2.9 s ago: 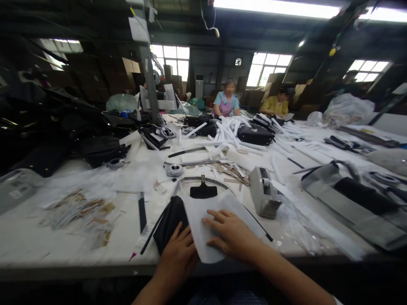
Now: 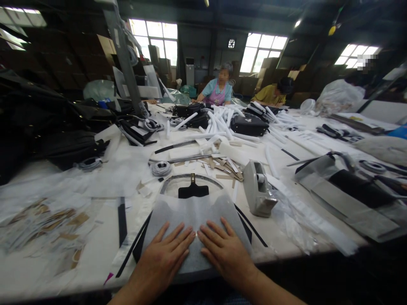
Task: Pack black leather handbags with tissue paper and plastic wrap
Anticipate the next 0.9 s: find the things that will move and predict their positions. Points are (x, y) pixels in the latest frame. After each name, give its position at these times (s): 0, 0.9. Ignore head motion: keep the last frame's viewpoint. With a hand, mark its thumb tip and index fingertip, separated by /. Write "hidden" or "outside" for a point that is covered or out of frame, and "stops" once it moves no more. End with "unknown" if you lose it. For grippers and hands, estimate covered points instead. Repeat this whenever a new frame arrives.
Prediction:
right hand: (203, 249)/(196, 235) (201, 249)/(195, 227)

